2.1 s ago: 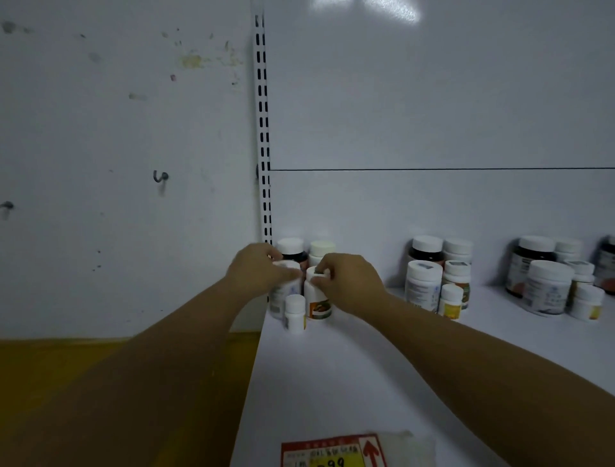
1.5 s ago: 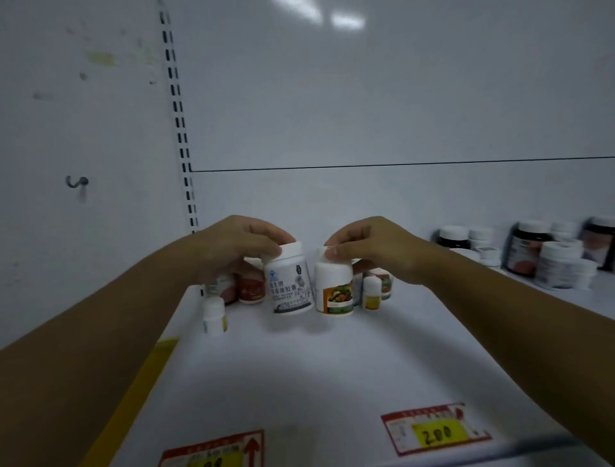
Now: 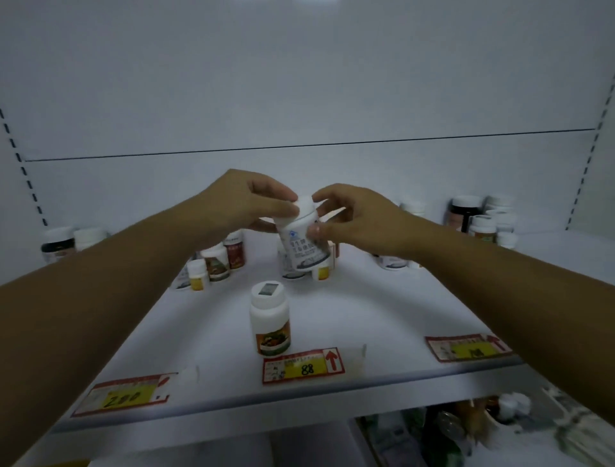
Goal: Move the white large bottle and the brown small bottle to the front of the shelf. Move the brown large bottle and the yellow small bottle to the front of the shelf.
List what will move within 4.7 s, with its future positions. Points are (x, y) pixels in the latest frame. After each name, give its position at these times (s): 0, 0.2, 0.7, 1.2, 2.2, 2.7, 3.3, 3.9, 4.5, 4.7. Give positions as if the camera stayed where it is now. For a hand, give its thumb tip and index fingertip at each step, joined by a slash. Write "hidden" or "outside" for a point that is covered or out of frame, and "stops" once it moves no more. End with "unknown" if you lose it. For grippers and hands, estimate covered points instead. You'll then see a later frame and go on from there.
large white bottle with blue logo: (303, 234) (365, 261) (437, 299) (441, 307) stops
small white bottle with yellow label: (35, 298) (35, 298) (35, 298) (35, 298) (35, 298) (41, 292) (71, 278) (85, 287) (82, 261) (71, 250)
tall white bottle with red label: (91, 241) (91, 241) (91, 241) (91, 241) (91, 241) (92, 257) (118, 296) (108, 329) (126, 334) (126, 334)
left hand: (294, 211)/(298, 202) (369, 237)/(368, 227) (447, 281)/(448, 267) (359, 203)/(349, 209) (49, 283)/(51, 272) (51, 281)/(62, 271) (74, 263)/(89, 253) (88, 270)/(103, 260) (81, 250)/(90, 236) (68, 241)/(68, 226)
right hand: (307, 228)/(306, 202) (368, 252)/(361, 232) (441, 293)/(436, 270) (371, 232)/(365, 205) (87, 248)/(100, 231) (76, 241)/(94, 229) (80, 274)/(96, 258) (57, 319)/(76, 288) (66, 246)/(82, 230) (62, 246)/(74, 229)

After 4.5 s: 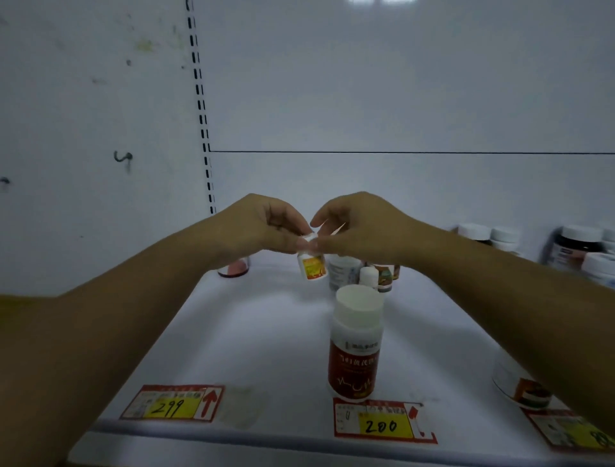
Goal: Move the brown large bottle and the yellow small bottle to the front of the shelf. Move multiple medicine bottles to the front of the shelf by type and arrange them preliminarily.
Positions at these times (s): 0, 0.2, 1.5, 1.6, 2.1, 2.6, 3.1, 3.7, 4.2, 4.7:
small white bottle with yellow label: (311, 260) (291, 247) (180, 313) (180, 316) (255, 259) outside outside outside outside outside
dark bottle with pink label: (234, 266) (234, 266) (174, 320) (173, 320) (175, 347) stops
left hand: (302, 248)/(309, 234) (283, 236)/(289, 221) (173, 290)/(191, 269) (169, 296)/(185, 272) (240, 234)/(250, 217) outside/(599, 225) outside outside outside (404, 221)/(392, 207)
right hand: (302, 244)/(305, 227) (280, 241)/(283, 224) (185, 309)/(176, 297) (184, 312)/(177, 300) (257, 254)/(252, 233) outside/(609, 227) outside outside outside (482, 249)/(461, 240)

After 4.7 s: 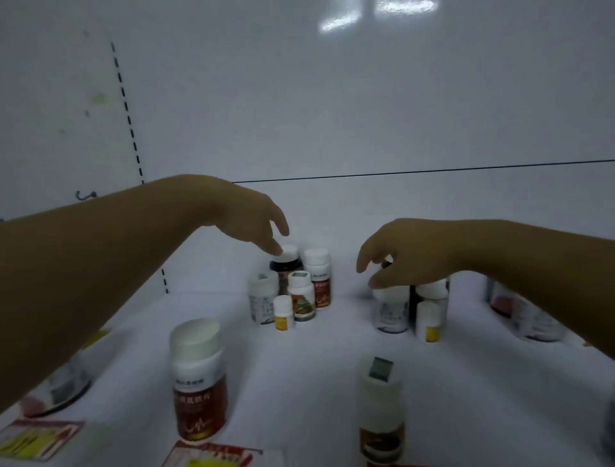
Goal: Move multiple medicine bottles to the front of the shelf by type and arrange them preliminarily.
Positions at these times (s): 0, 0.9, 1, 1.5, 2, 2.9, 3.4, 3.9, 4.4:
large white bottle with blue logo: (263, 297) (252, 272) (249, 248) (370, 287) (394, 304) outside outside outside hidden
white bottle with orange-green label: (302, 296) (314, 283) (332, 274) (419, 297) (436, 403) (431, 406) stops
left hand: (282, 251)/(287, 235) (260, 254)/(249, 249) (255, 229)/(244, 226) (367, 256)/(366, 249) (394, 275)/(389, 264) outside outside (396, 247)/(383, 239) (272, 249)/(278, 227)
right hand: (362, 278)/(350, 268) (305, 272)/(302, 255) (321, 259)/(322, 241) (407, 270)/(400, 257) (417, 385)/(407, 353) outside outside (522, 298)/(485, 280) (308, 247)/(309, 235)

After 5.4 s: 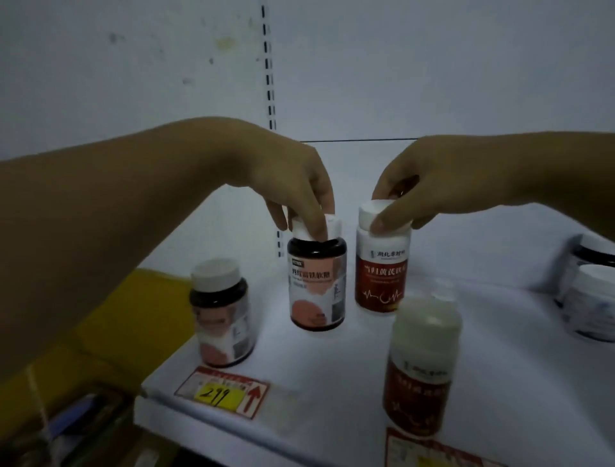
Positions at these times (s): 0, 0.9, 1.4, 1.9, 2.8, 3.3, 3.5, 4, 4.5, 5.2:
small white bottle with yellow label: (443, 291) (443, 291) (443, 291) (443, 291) (565, 267) outside outside outside outside outside
tall white bottle with red label: (382, 257) (433, 206) (456, 289) (480, 379) stops
dark bottle with pink label: (317, 274) (270, 321) (270, 321) (270, 321) hidden hidden hidden hidden hidden hidden
left hand: (326, 233)/(331, 227) (345, 272)/(350, 242) unknown
right hand: (367, 221)/(369, 219) (441, 161)/(435, 166) unknown

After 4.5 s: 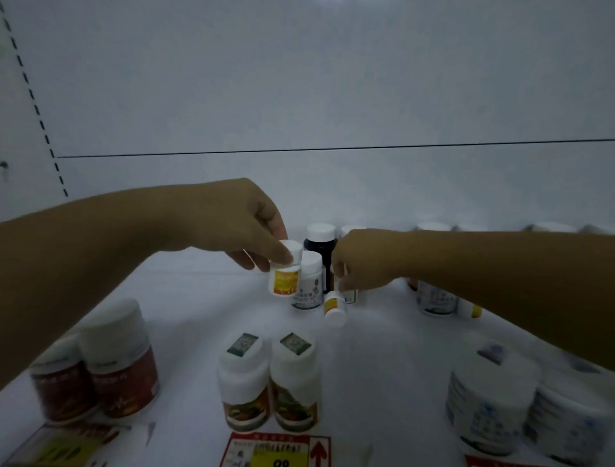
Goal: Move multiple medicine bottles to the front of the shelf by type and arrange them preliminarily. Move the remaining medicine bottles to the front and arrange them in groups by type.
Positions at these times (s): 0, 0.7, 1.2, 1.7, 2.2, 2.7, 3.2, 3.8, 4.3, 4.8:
small white bottle with yellow label: (284, 269) (282, 252) (419, 247) outside outside outside stops
large white bottle with blue logo: (307, 280) (307, 280) (307, 280) (307, 280) (307, 280) (307, 280) (307, 280) (305, 281) (236, 260) (235, 264)
white bottle with orange-green label: (348, 292) (348, 292) (348, 292) (348, 292) (348, 292) (348, 292) (348, 292) (342, 282) (276, 308) (259, 328)
small white bottle with yellow label: (334, 308) (328, 314) (470, 254) outside outside outside stops
left hand: (291, 259)/(286, 255) (285, 241)/(285, 239) (420, 236)/(412, 233) outside outside outside (342, 231)/(349, 216) (318, 264)/(308, 248) (249, 233)/(246, 213) (249, 237)/(244, 217)
right hand: (336, 284)/(348, 279) (321, 314)/(319, 293) (474, 265)/(459, 230) outside outside outside (409, 259)/(404, 248) (334, 272)/(327, 256) (288, 299)/(254, 282) (267, 308)/(239, 293)

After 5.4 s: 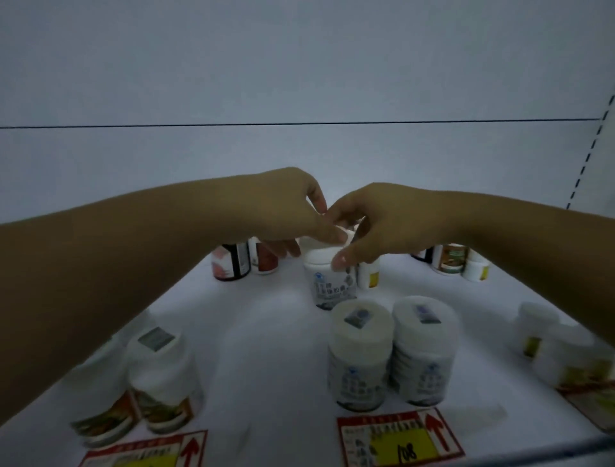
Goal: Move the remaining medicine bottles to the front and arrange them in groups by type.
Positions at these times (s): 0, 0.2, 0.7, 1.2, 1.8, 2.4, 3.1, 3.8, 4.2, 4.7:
large white bottle with blue logo: (332, 274) (348, 281) (350, 300) stops
tall white bottle with red label: (264, 256) (264, 256) (264, 256) (263, 241) (139, 227) outside outside outside hidden hidden
dark bottle with pink label: (231, 260) (231, 260) (231, 260) (226, 245) (80, 225) outside outside hidden hidden hidden
left hand: (348, 238)/(330, 216) (356, 268)/(349, 238) (319, 221)/(324, 215) (219, 232)/(246, 205) (84, 176)/(100, 170) outside outside outside/(23, 210) (302, 230)/(301, 216) (362, 247)/(341, 234)
right hand: (327, 261)/(313, 230) (358, 286)/(336, 260) (353, 252)/(344, 248) (248, 223)/(254, 206) (129, 199)/(128, 181) outside outside (60, 243)/(53, 230) (366, 226)/(356, 219) (355, 231)/(362, 221)

